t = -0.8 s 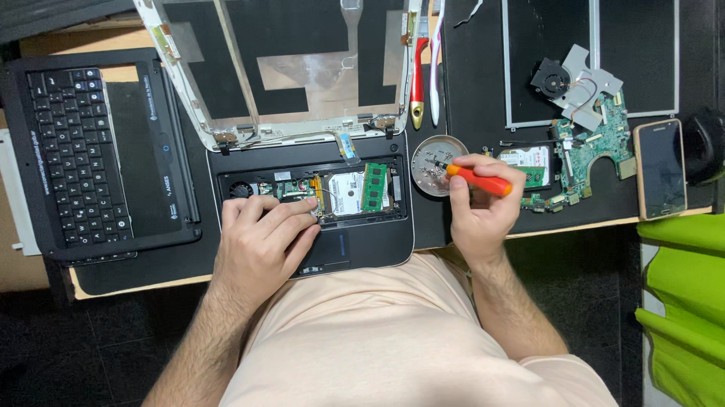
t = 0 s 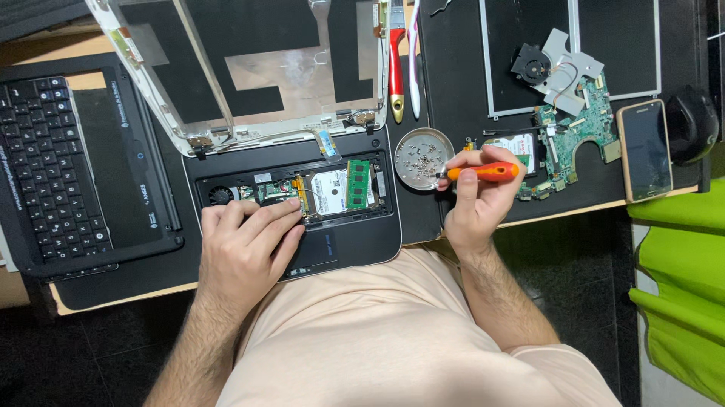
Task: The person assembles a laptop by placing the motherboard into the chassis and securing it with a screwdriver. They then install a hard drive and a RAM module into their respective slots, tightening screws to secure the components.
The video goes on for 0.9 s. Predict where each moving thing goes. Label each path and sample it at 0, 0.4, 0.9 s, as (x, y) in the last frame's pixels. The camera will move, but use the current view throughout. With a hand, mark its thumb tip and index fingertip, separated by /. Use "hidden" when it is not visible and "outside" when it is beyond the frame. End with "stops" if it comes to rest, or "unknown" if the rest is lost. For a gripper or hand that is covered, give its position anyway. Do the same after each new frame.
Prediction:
orange and red screwdriver: (481, 173) (500, 182) (452, 180)
right hand: (470, 169)/(486, 150) (487, 175)/(507, 159) (428, 171)/(449, 171)

